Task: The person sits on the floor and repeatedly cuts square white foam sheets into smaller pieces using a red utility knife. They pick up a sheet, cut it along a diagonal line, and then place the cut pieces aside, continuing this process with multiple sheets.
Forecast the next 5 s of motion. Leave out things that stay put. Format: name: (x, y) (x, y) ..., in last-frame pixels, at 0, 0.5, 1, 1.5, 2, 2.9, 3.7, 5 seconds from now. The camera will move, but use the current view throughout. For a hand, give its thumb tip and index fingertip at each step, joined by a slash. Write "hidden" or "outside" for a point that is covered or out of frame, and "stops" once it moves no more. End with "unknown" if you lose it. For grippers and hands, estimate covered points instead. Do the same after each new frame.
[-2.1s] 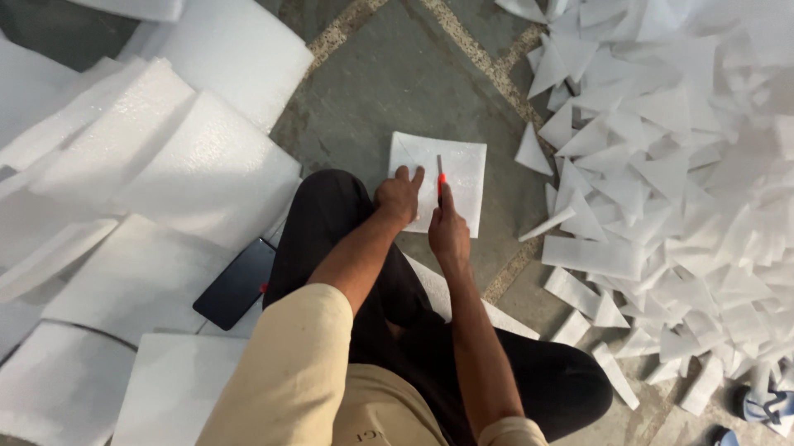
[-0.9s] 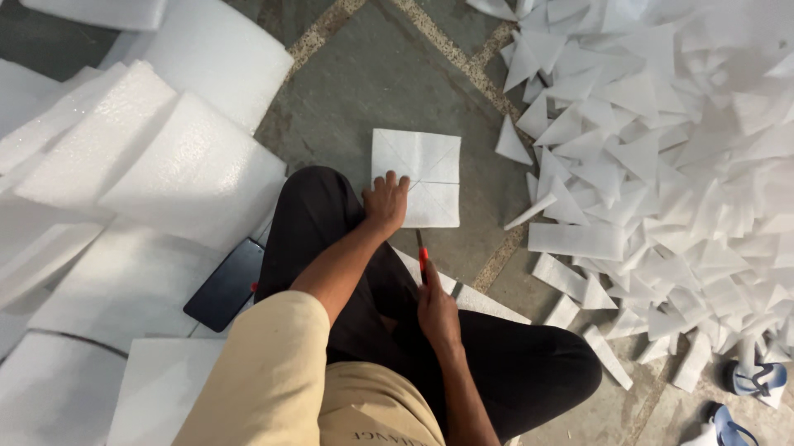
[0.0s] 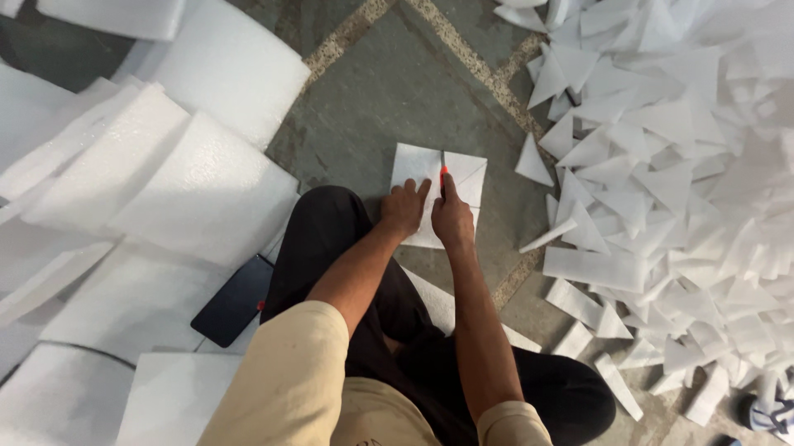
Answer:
red utility knife: (444, 175) (436, 297) (488, 247) (491, 245) (472, 247) (458, 281) (511, 266) (494, 257)
square white foam sheet: (438, 196) (434, 201) (446, 221) (453, 236) (453, 229) (426, 280) (423, 264) hidden
square white foam sheet: (207, 190) (207, 190) (207, 190) (207, 190) (207, 190) (207, 190) (207, 190) (232, 201)
left hand: (415, 221)/(425, 183) (414, 217)/(427, 188) (420, 220)/(412, 185) (449, 223)/(435, 199) (452, 236)/(444, 214) (440, 270)/(435, 245) (422, 265)/(423, 235) (202, 221)/(146, 180)
right hand: (440, 202)/(447, 175) (438, 324)/(451, 294) (473, 262)/(479, 248) (472, 251)/(473, 242) (456, 258)/(454, 240) (434, 290)/(457, 272) (487, 268)/(487, 277) (476, 253)/(473, 249)

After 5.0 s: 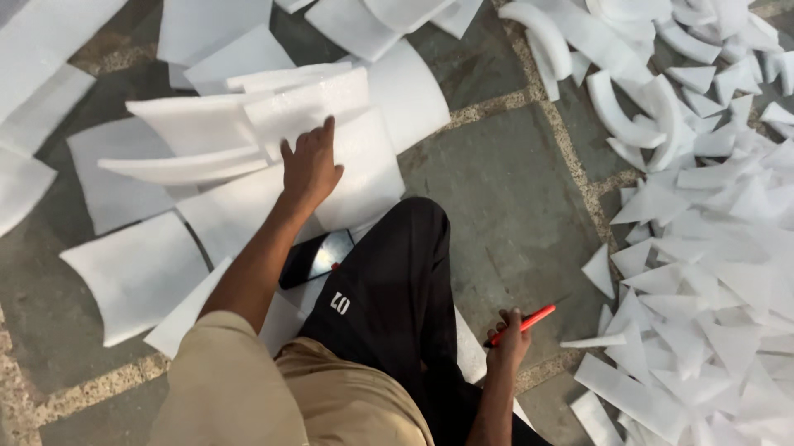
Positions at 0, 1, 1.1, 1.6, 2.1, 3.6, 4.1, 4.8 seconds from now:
red utility knife: (531, 321) (605, 389) (610, 379) (608, 390) (525, 307) (463, 301) (487, 276) (508, 195)
square white foam sheet: (355, 171) (525, 327) (524, 345) (524, 266) (493, 231) stops
left hand: (343, 165)/(331, 119) (541, 275)/(514, 286) (561, 305)/(540, 325) (495, 222)/(484, 214) (473, 228)/(497, 212) (467, 234)/(487, 207) (465, 253)/(486, 211) (463, 255)/(483, 210)
right hand: (517, 309)/(513, 308) (580, 364)/(579, 358) (571, 359)/(568, 353) (595, 373)/(594, 372) (508, 317)/(527, 308) (454, 326)/(466, 305) (476, 301)/(493, 280) (502, 213)/(512, 196)

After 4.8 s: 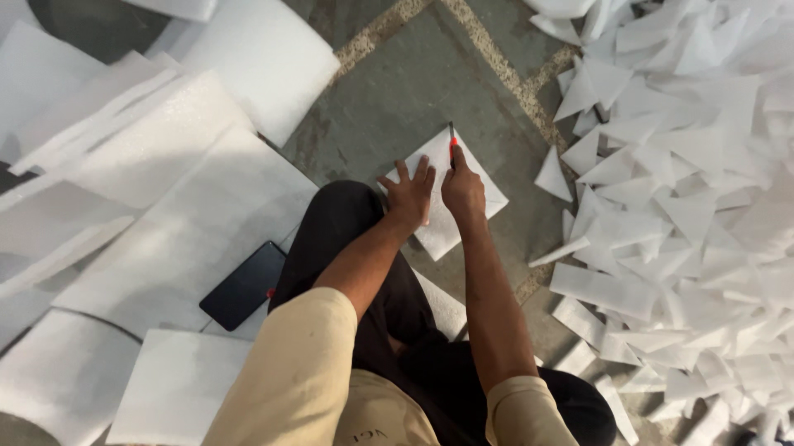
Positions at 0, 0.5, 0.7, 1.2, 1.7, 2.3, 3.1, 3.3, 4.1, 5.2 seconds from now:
red utility knife: (453, 145) (433, 287) (437, 280) (455, 179) (447, 217) (444, 272) (458, 169) (455, 197) (514, 264) (499, 261)
square white foam sheet: (444, 192) (439, 191) (447, 184) (448, 193) (447, 188) (446, 186) (448, 191) (449, 192) (471, 234) (468, 258)
left hand: (423, 224)/(430, 166) (421, 224)/(428, 165) (428, 215)/(424, 172) (418, 218)/(430, 172) (420, 211)/(430, 169) (425, 208)/(428, 196) (426, 207)/(437, 176) (428, 208)/(440, 175) (438, 223)/(447, 192) (469, 238)/(471, 216)
right hand: (452, 170)/(457, 143) (432, 318)/(438, 288) (435, 311)/(444, 281) (450, 207)/(460, 179) (445, 243)/(450, 214) (440, 302)/(453, 273) (453, 196)/(463, 169) (452, 224)/(459, 197) (497, 272)/(506, 266) (470, 273)/(470, 266)

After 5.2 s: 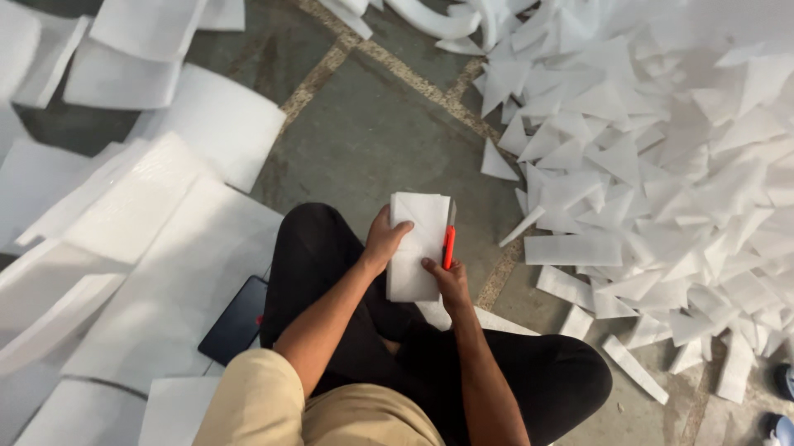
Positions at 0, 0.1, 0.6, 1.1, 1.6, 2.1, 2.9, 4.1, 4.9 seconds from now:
red utility knife: (449, 244) (450, 248) (437, 268) (446, 254) (451, 255) (481, 274) (475, 253) (399, 202) (390, 174)
square white foam sheet: (418, 247) (419, 245) (410, 271) (410, 252) (428, 304) hidden hidden hidden hidden
square white foam sheet: (136, 193) (136, 193) (136, 193) (136, 193) (136, 193) (136, 193) (178, 201) (397, 204) (401, 205)
left hand: (409, 225)/(408, 208) (408, 223)/(405, 207) (417, 262)/(412, 237) (411, 263)/(397, 237) (430, 318)/(438, 254) (629, 201)/(686, 181) (173, 193)/(178, 188) (374, 211)/(378, 180) (376, 206)/(380, 180)
right hand: (426, 261)/(426, 256) (425, 262)/(426, 259) (416, 277)/(432, 258) (429, 265)/(443, 258) (446, 261)/(444, 260) (501, 256)/(483, 252) (460, 256)/(460, 255) (399, 231)/(405, 203) (392, 193)/(393, 170)

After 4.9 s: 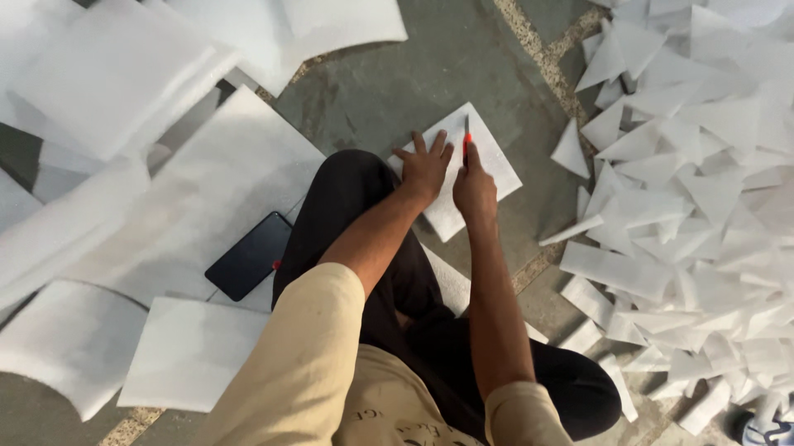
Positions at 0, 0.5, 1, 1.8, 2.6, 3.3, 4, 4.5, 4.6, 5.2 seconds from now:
red utility knife: (468, 144) (441, 273) (470, 179) (462, 195) (476, 169) (456, 245) (474, 198) (482, 153) (479, 162) (493, 254)
square white foam sheet: (457, 171) (453, 164) (458, 171) (458, 171) (463, 174) (463, 174) (466, 173) (467, 175) (467, 174) (470, 187)
left hand: (436, 171)/(449, 142) (429, 190)/(441, 148) (438, 204)/(451, 149) (442, 204)/(450, 148) (443, 207)/(451, 152) (441, 202)/(451, 153) (444, 188)/(463, 156) (447, 182)/(460, 157) (446, 183)/(460, 156) (450, 195)/(465, 178)
right hand: (463, 167)/(472, 140) (441, 300)/(448, 271) (462, 209)/(478, 180) (459, 219)/(464, 196) (468, 195)/(482, 169) (451, 276)/(460, 245) (466, 225)/(482, 199) (474, 177)/(486, 151) (474, 189)/(483, 166) (482, 275)/(490, 267)

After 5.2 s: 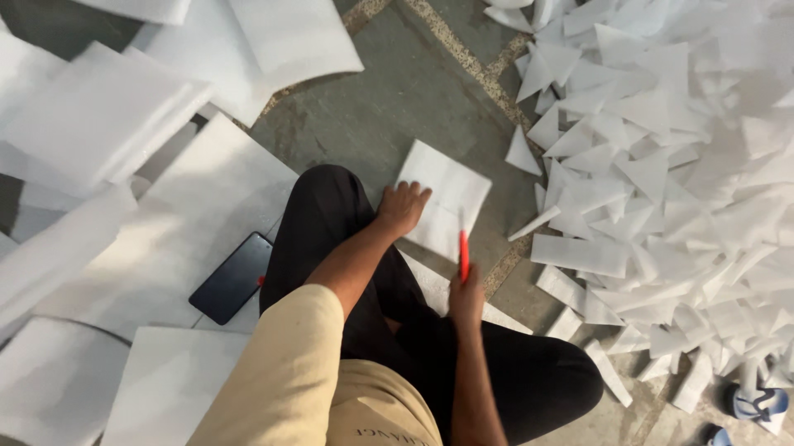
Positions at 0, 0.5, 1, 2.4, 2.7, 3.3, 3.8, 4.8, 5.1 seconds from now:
red utility knife: (464, 254) (496, 233) (481, 232) (453, 254) (498, 251) (479, 250) (480, 248) (481, 245) (496, 243)
square white foam sheet: (437, 199) (453, 223) (457, 211) (436, 266) (384, 212) (419, 288) hidden hidden hidden
curved white foam sheet: (295, 37) (295, 37) (295, 37) (295, 37) (295, 37) (295, 37) (295, 37) (322, 20) (432, 100)
left hand: (416, 205)/(428, 188) (437, 204)/(430, 176) (467, 221)/(454, 195) (429, 273)/(431, 244) (382, 210)/(376, 195) (430, 311)/(458, 251) (772, 330)/outside (314, 70)/(314, 45) (385, 98)/(389, 80)
right hand: (457, 275)/(463, 267) (478, 239)/(474, 243) (464, 239)/(458, 233) (431, 275)/(442, 257) (467, 254)/(472, 257) (476, 250)/(456, 250) (505, 256)/(485, 258) (463, 250)/(465, 248) (478, 243)/(482, 239)

